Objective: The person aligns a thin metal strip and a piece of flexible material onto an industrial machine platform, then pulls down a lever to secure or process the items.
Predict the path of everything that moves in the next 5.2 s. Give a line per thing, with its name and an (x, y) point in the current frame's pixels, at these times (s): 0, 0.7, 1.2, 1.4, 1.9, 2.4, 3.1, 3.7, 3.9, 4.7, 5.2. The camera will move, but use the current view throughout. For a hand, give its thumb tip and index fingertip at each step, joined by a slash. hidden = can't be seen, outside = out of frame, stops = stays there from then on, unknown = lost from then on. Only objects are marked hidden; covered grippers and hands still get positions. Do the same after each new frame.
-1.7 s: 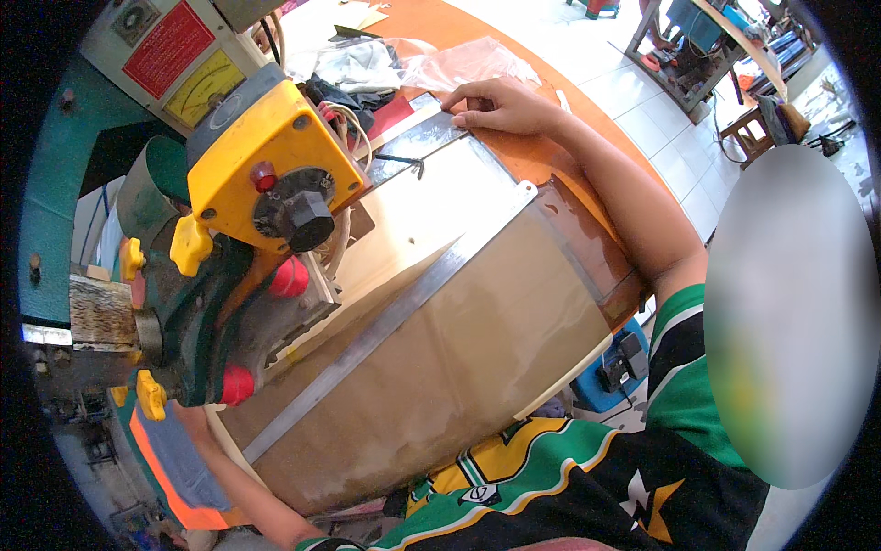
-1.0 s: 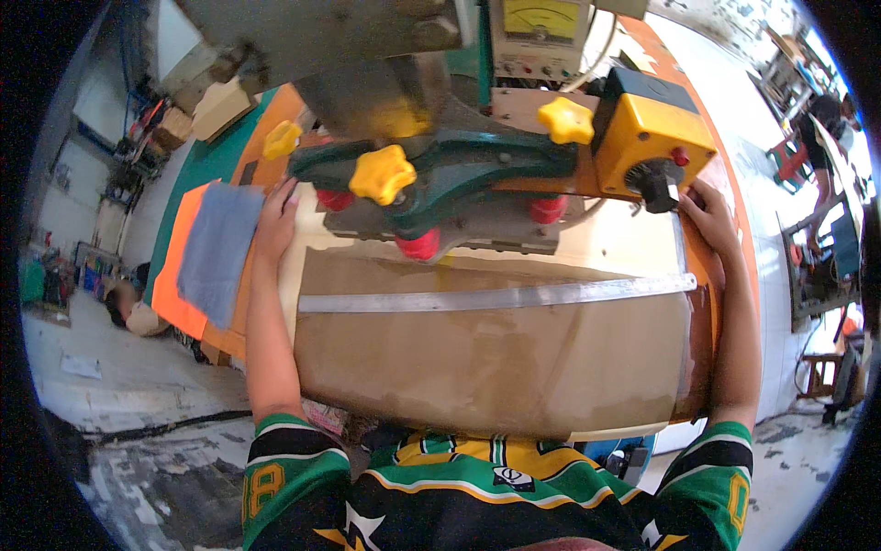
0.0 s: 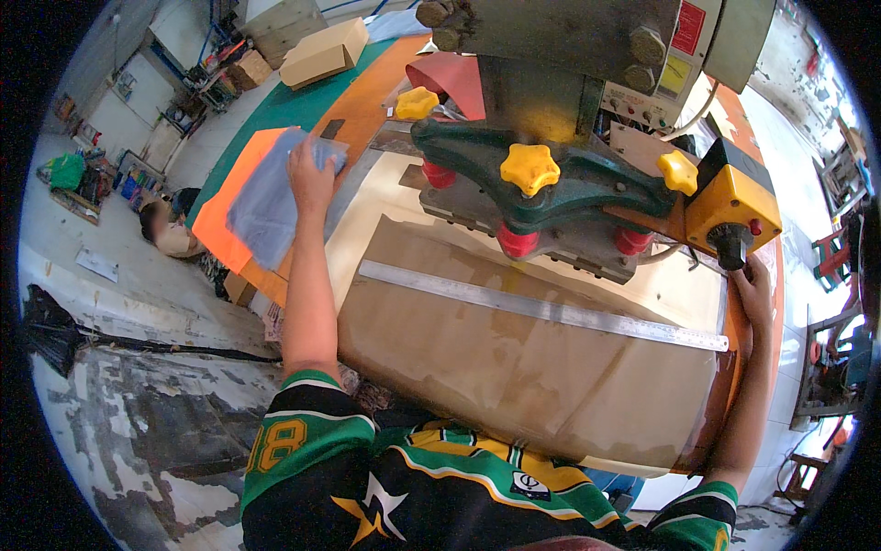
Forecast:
left hand: (332, 157)/(314, 136) (329, 158)/(302, 142) (341, 166)/(312, 146) (341, 169)/(310, 148) (342, 153)/(330, 134) (355, 158)/(350, 137) (368, 166)/(367, 143) (374, 166)/(370, 148) (369, 156)/(366, 141) (223, 135)/(233, 125) (393, 264)/(368, 241)
right hand: (729, 266)/(731, 255) (731, 268)/(733, 255) (731, 267)/(731, 254) (731, 267)/(731, 254) (729, 264)/(729, 252) (727, 268)/(728, 256) (726, 265)/(724, 253) (726, 260)/(727, 248) (727, 261)/(730, 247) (658, 330)/(668, 303) (656, 350)/(676, 316)

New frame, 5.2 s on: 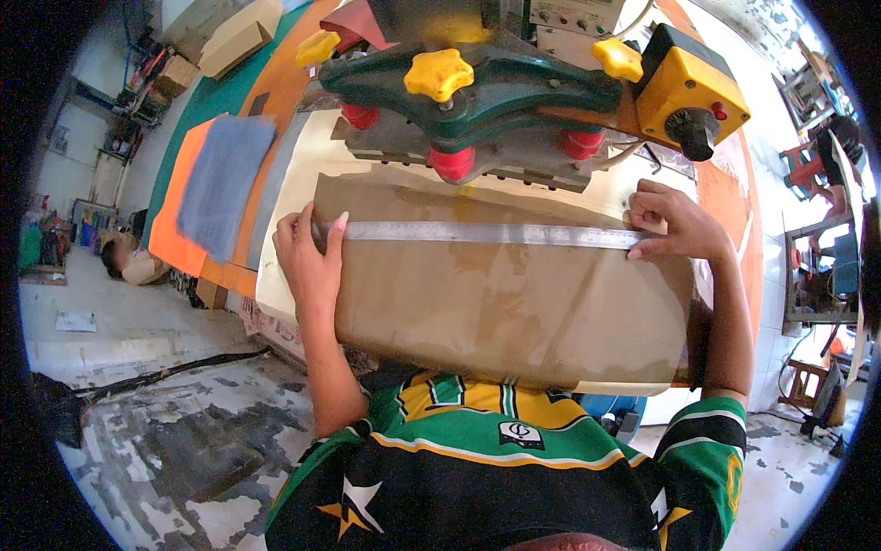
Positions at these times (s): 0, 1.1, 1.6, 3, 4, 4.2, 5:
long steel ruler: (496, 233) (514, 195) (517, 195) (515, 204) (510, 213) (514, 211) (499, 214)
clear plastic film sheet: (496, 298) (502, 275) (503, 273) (494, 280) stops
left hand: (341, 222)/(312, 205) (349, 172)/(331, 140) (337, 159)/(331, 144) (320, 167)/(324, 150) (319, 165)/(318, 163) (317, 165)/(317, 164) (312, 165)/(310, 167)
right hand: (633, 261)/(648, 224) (645, 229)/(661, 218) (646, 226)/(658, 218) (655, 255)/(658, 251) (649, 246)/(659, 245) (654, 236)/(665, 241) (659, 211)/(671, 212)

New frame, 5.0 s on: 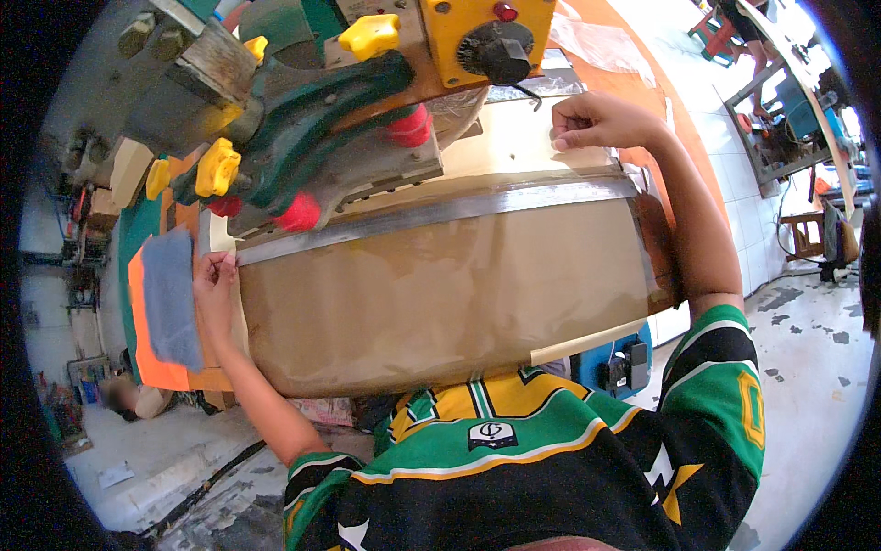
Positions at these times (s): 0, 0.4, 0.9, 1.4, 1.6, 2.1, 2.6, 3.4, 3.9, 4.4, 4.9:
long steel ruler: (427, 214) (409, 219) (398, 220) (411, 220) (424, 217) (431, 213) stops
clear plastic film sheet: (443, 284) (423, 293) (415, 296) (430, 293) (439, 291) (446, 291) (446, 285) (447, 278) stops
left hand: (229, 257)/(230, 259) (239, 260)/(237, 266) (241, 260)/(240, 268) (238, 261)/(234, 273) (235, 263)/(230, 277) stops
right hand: (557, 145)/(574, 140) (561, 195)/(565, 177) (564, 210)/(565, 177) (561, 205)/(562, 179) (556, 208)/(556, 182) (557, 204)/(551, 180) (550, 133)/(562, 126) (580, 81)/(591, 82) (579, 83)/(587, 81) (591, 59)/(596, 43) (560, 106)/(559, 65)

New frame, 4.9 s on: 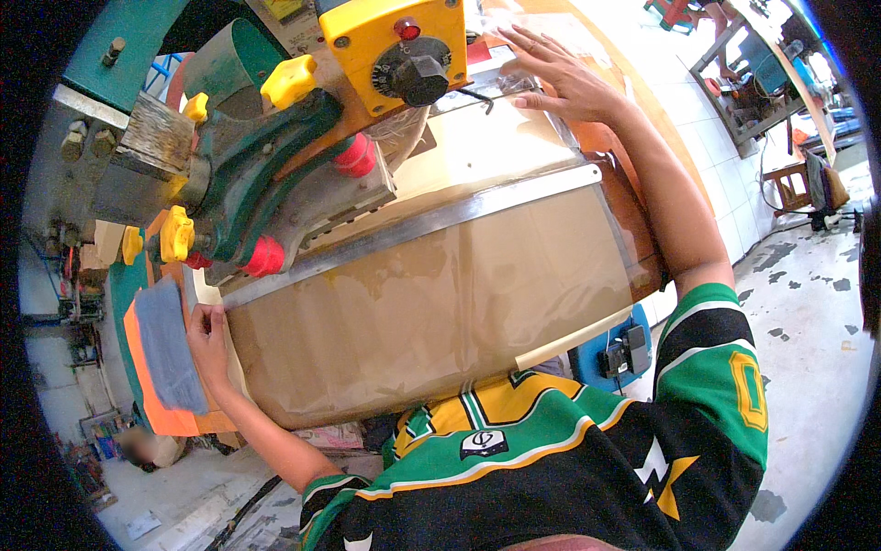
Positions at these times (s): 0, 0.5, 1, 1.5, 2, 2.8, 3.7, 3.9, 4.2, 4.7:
left hand: (215, 304)/(216, 317) (216, 304)/(217, 317) (215, 304)/(217, 317) (215, 304)/(215, 310) (214, 305)/(207, 298) (216, 304)/(213, 295) stops
right hand: (514, 103)/(508, 61) (512, 108)/(503, 63) (515, 89)/(513, 55) (515, 100)/(512, 70) (516, 94)/(508, 67) (527, 173)/(525, 165) (516, 165)/(521, 159) (505, 175)/(512, 163) (489, 190)/(494, 176) (491, 181)/(492, 172)

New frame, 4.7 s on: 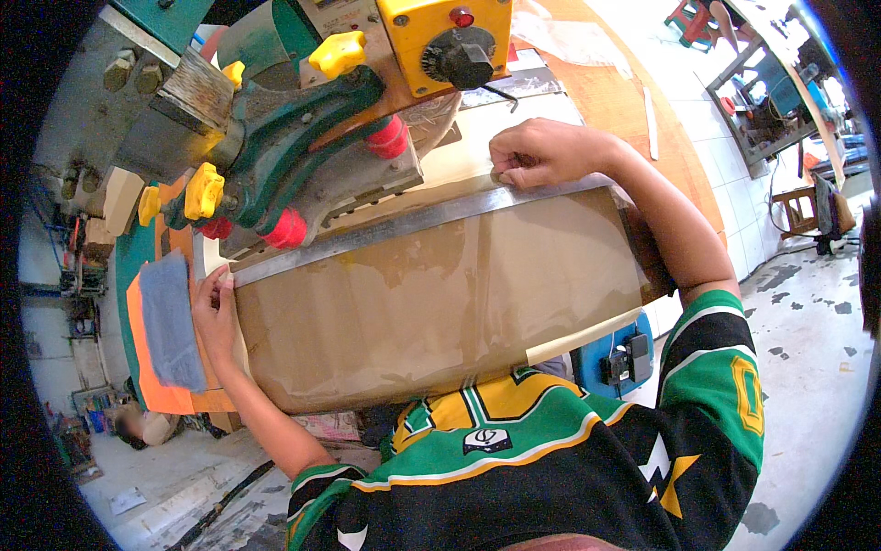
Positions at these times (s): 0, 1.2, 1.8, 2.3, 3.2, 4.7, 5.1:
small dark bent cord: (504, 95) (504, 95) (504, 95) (514, 96) (526, 80) (534, 77) (547, 57)
right hand: (511, 178)/(512, 169) (511, 184)/(511, 173) (529, 96)/(532, 91) (528, 110)/(521, 105) (528, 77)/(524, 75) (533, 78)/(541, 86) (545, 64)/(548, 72)

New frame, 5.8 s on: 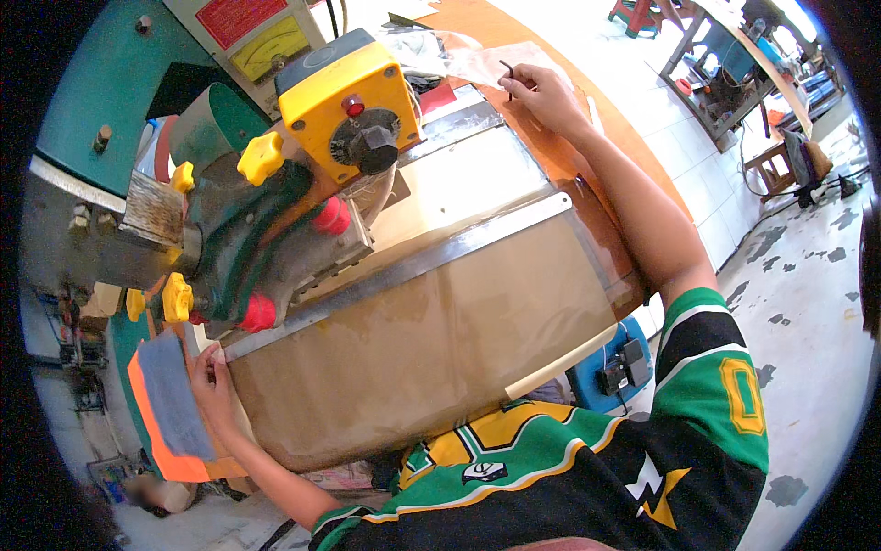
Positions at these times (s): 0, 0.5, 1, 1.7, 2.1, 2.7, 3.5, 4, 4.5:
small dark bent cord: (508, 74) (493, 89) hidden hidden hidden hidden hidden hidden hidden
right hand: (506, 80)/(510, 81) (500, 101)/(500, 99) (491, 94)/(506, 91) (489, 87)/(498, 86) (485, 96)/(488, 92) (480, 125)/(486, 105) (482, 149)/(487, 117) (478, 146)/(482, 114) (478, 144)/(481, 113)

